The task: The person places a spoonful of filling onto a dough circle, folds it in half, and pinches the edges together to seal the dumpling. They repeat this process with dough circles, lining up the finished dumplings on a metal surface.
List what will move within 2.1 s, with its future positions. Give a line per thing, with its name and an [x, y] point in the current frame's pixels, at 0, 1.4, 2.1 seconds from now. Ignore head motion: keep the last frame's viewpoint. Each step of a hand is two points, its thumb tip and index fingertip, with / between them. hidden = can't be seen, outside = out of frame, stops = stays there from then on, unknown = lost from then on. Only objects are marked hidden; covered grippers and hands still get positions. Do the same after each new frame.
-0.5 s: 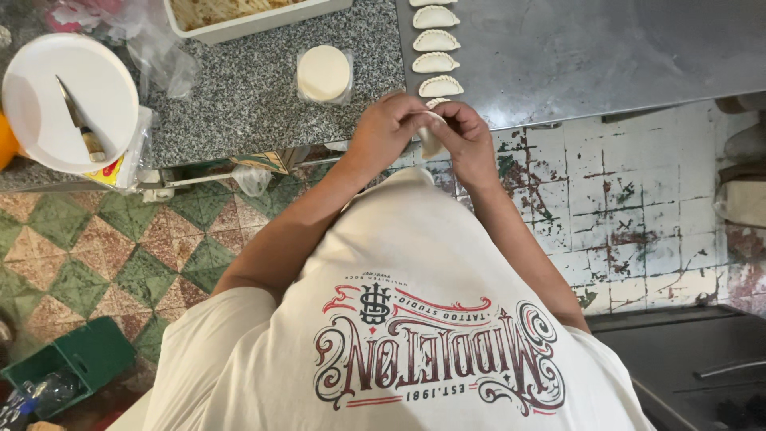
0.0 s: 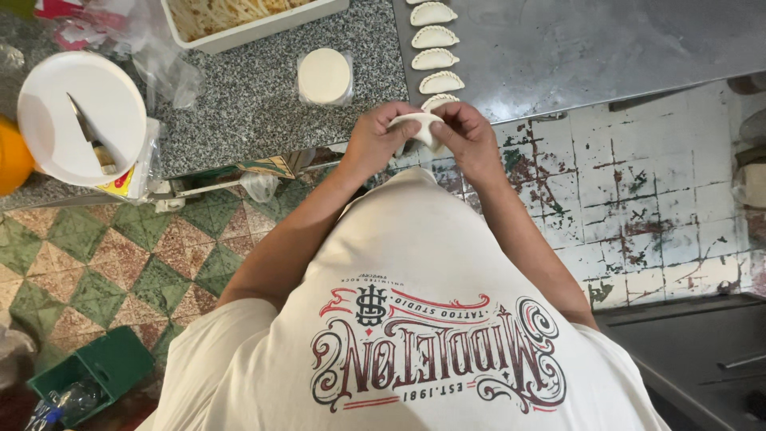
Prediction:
right hand: [428, 123]/[432, 116] [442, 112]/[443, 110] [433, 124]/[433, 107]

